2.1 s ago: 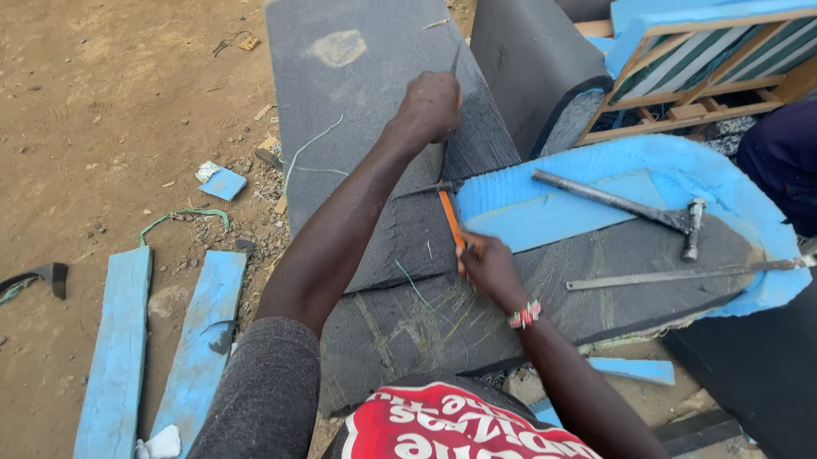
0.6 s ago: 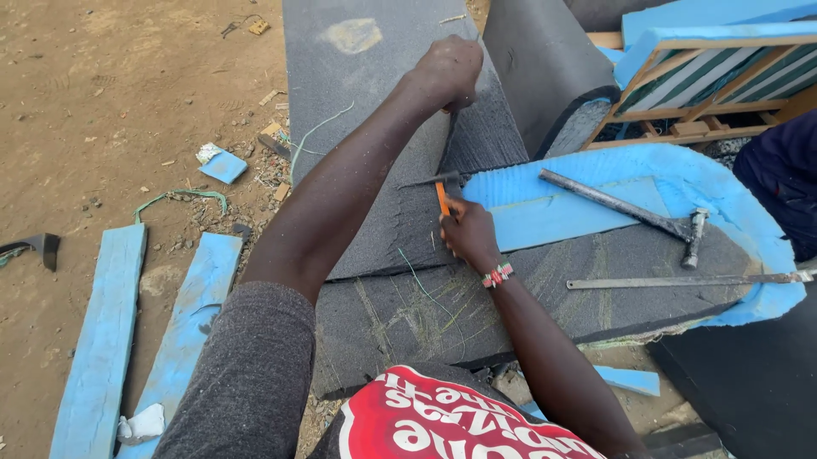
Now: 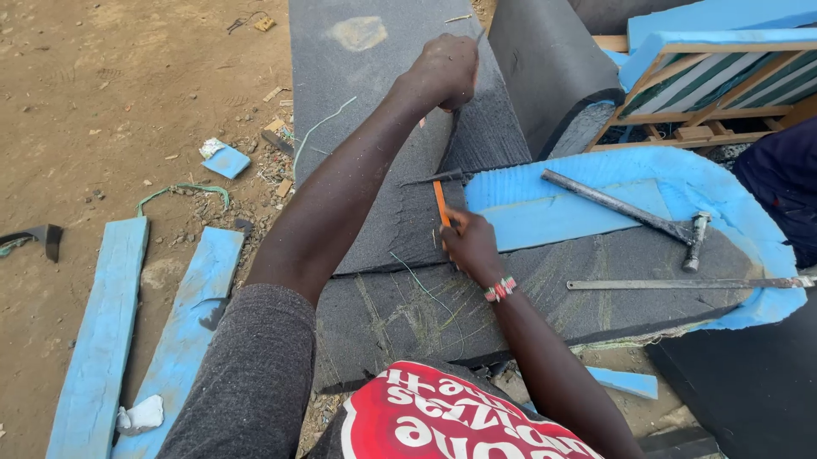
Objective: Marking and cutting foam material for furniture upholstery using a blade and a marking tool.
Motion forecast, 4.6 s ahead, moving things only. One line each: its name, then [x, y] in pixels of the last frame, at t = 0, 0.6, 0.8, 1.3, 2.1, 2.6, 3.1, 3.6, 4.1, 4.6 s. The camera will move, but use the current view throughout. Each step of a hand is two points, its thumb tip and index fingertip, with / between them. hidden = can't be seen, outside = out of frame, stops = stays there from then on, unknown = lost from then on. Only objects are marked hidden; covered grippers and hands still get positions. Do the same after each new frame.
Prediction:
orange hacksaw blade: [438, 191] [431, 189] [429, 199] [422, 204] [409, 201] [499, 188] [509, 199] [479, 212] [487, 199] [492, 200]
thin dark grey foam strip: [456, 119] [450, 116] [445, 115] [438, 110] [432, 119] hidden hidden hidden hidden hidden
left hand: [446, 99]/[461, 95] [456, 79]/[466, 90] [456, 75]/[463, 89] [446, 69]/[458, 81] [454, 63]/[463, 61] [468, 47]/[445, 28] [461, 176]/[431, 145] [461, 207]/[442, 181] [461, 178]/[461, 174] [467, 176]/[469, 166]
right hand: [442, 227]/[445, 208] [436, 243]/[438, 224] [435, 260]/[438, 236] [426, 270]/[432, 244] [415, 252]/[418, 230] [491, 277]/[487, 260] [503, 264]/[504, 248] [489, 287]/[488, 262] [510, 268]/[509, 245] [524, 264]/[526, 242]

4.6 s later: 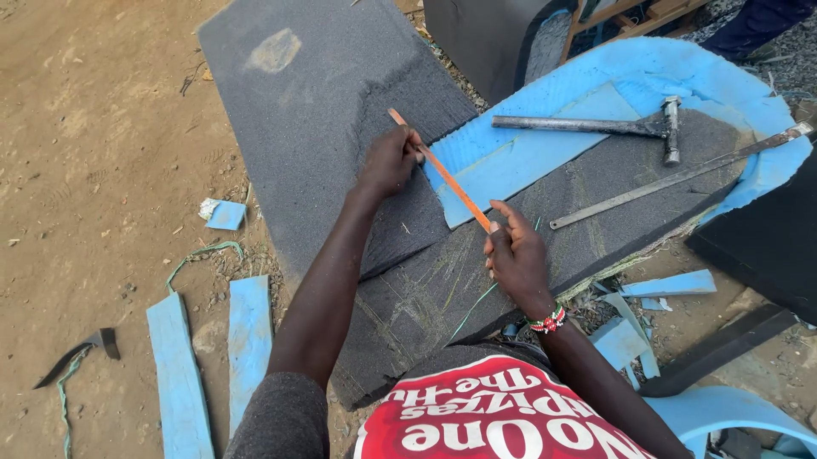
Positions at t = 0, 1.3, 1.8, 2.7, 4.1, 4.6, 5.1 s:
orange hacksaw blade: [444, 175] [432, 173] [438, 184] [440, 207] [441, 221] [433, 221] [427, 220]
left hand: [422, 155]/[419, 145] [315, 139]/[335, 138] [410, 175]/[401, 159] [406, 170]/[396, 155] [406, 142]/[406, 167] [406, 171]/[417, 164] [403, 162]/[407, 169]
right hand: [497, 226]/[493, 202] [467, 241]/[467, 211] [475, 254]/[462, 234] [485, 283]/[473, 261] [472, 283]/[461, 260] [459, 275]/[450, 253] [447, 266]/[436, 246]

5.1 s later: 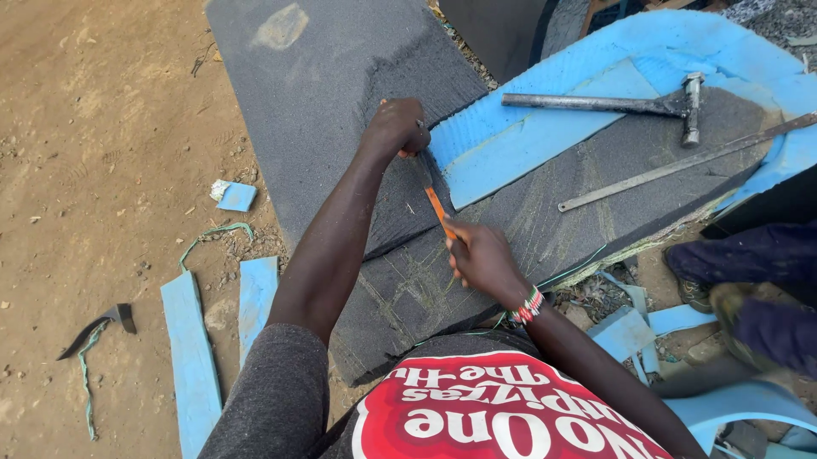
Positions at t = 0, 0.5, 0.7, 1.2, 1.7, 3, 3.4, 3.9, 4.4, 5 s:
orange hacksaw blade: [433, 196] [498, 167] [514, 128] [518, 123] [488, 158] [481, 135] [477, 138] [473, 135] [465, 131] [467, 110]
small dark grey foam scrap: [421, 161] [272, 19] [248, 95] hidden hidden hidden hidden hidden hidden hidden
left hand: [411, 139]/[415, 146] [300, 29]/[241, 25] [361, 26]/[295, 13] [438, 102]/[401, 79] [435, 101]/[400, 81] [438, 100]/[407, 79] [440, 100]/[408, 77] [440, 100]/[408, 78] [426, 109]/[417, 86] [401, 111]/[366, 86]
right hand: [452, 244]/[441, 224] [520, 250]/[523, 216] [534, 223]/[533, 193] [524, 219]/[529, 194] [495, 239]/[500, 210] [472, 214]/[472, 195] [468, 214]/[465, 197] [463, 206]/[465, 184] [454, 196]/[461, 176] [454, 175]/[461, 159]

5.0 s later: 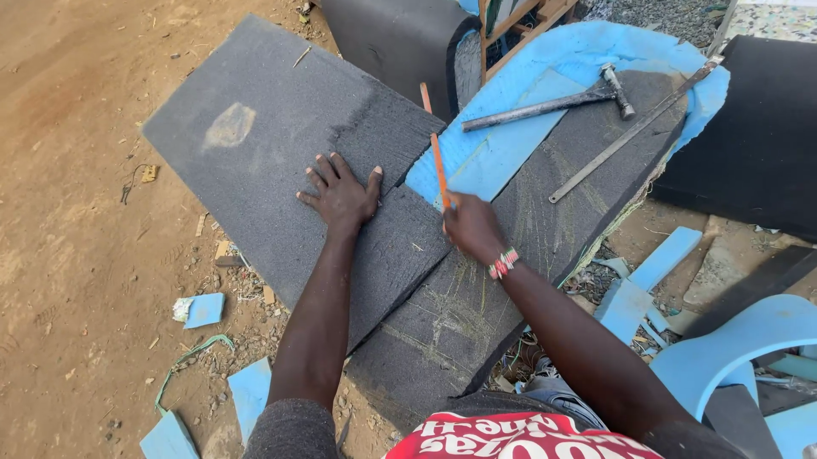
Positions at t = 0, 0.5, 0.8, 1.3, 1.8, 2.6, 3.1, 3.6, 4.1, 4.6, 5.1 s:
orange hacksaw blade: [437, 149] [430, 155] [432, 160] [428, 157] [422, 149] [413, 141] [410, 145] [406, 145] [401, 142] [397, 142] [394, 137]
right hand: [446, 209]/[444, 193] [439, 219]/[440, 202] [444, 227]/[445, 207] [441, 218]/[439, 200] [436, 208]/[434, 192] [420, 196]/[421, 182] [424, 201]/[421, 188] [421, 203]/[420, 191] [420, 202]/[417, 187] [419, 200]/[415, 186] [416, 193]/[412, 180]

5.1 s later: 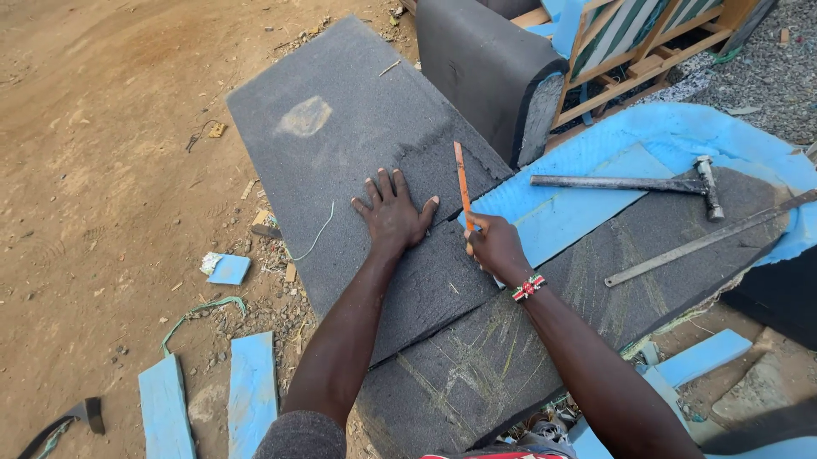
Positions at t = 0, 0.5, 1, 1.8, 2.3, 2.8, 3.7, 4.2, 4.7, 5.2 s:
orange hacksaw blade: [461, 170] [456, 165] [451, 143] [449, 160] [448, 160] [449, 163] [441, 171] [441, 175] [434, 167] [430, 165]
left hand: [437, 197]/[397, 174] [435, 198]/[397, 174] [435, 196]/[397, 172] [433, 196]/[396, 172] [434, 195]/[395, 171] [435, 193]/[396, 170] [432, 196]/[395, 172] [427, 195]/[396, 173] [426, 194]/[395, 172] [419, 195]/[395, 173]
right hand: [468, 230]/[467, 216] [465, 217]/[464, 201] [452, 188]/[455, 175] [457, 220]/[459, 200] [456, 217]/[458, 200] [456, 216]/[458, 202] [451, 233]/[454, 211] [451, 240]/[455, 219] [438, 227]/[443, 209] [436, 220]/[440, 202]

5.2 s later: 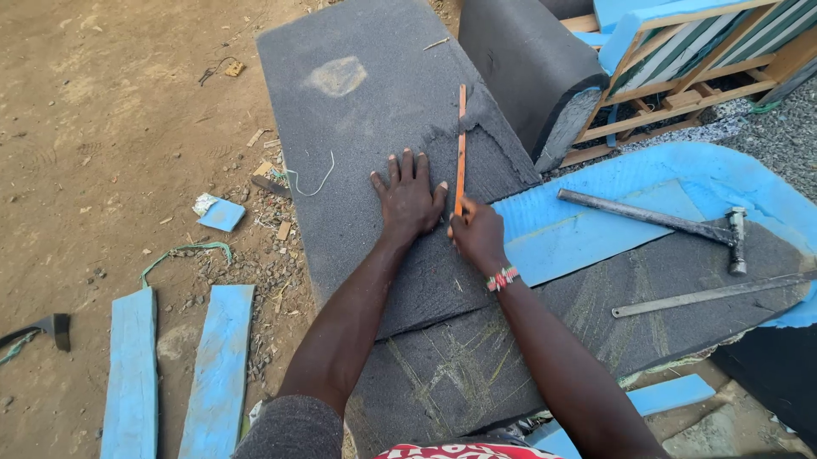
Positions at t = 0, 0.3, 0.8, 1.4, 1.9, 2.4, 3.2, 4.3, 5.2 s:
orange hacksaw blade: [461, 156] [459, 177] [456, 178] [452, 149] [439, 183] [602, 201] [614, 197] [581, 210] [598, 217]
left hand: [443, 185]/[422, 156] [441, 186]/[420, 159] [439, 185]/[420, 159] [433, 179]/[414, 155] [416, 168]/[393, 152] [454, 182]/[408, 155] [497, 226]/[491, 179] [448, 318]/[446, 257] [522, 195]/[540, 177]
right hand: [454, 214]/[461, 196] [454, 246]/[462, 223] [451, 244]/[459, 222] [447, 211]/[454, 193] [456, 243]/[456, 220] [534, 276]/[529, 267] [542, 272]/[528, 280] [529, 282]/[521, 283] [564, 308]/[556, 307]

